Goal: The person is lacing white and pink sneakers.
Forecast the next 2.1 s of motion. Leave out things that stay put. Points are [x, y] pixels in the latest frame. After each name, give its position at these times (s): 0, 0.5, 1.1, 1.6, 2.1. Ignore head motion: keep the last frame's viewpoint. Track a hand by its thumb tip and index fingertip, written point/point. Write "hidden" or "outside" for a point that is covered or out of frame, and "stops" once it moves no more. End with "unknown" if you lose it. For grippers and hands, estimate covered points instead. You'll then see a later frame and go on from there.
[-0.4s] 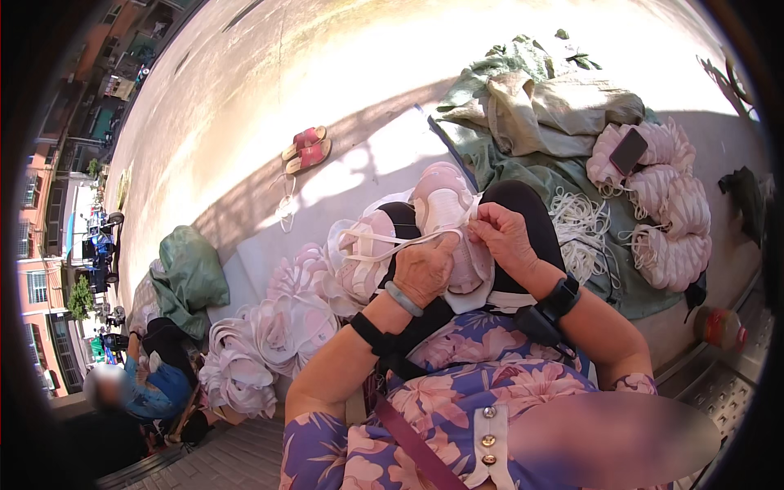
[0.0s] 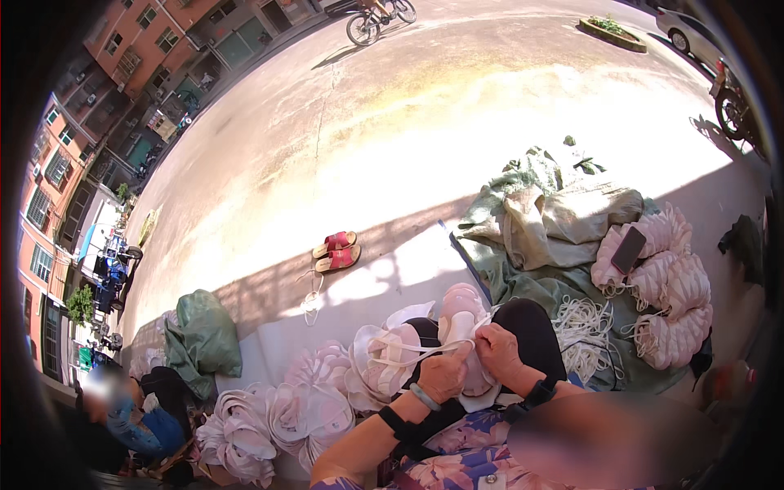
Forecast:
white shoelace: [439, 349] [420, 346] [445, 347] [437, 340] [436, 344]
left hand: [462, 362]/[468, 347] [367, 329]/[373, 332] [442, 362]/[445, 364] [439, 354]/[444, 353] [444, 353]/[446, 356]
right hand: [477, 338]/[478, 337] [470, 353]/[479, 335] [491, 341]/[496, 334] [479, 338]/[486, 332] [483, 340]/[481, 335]

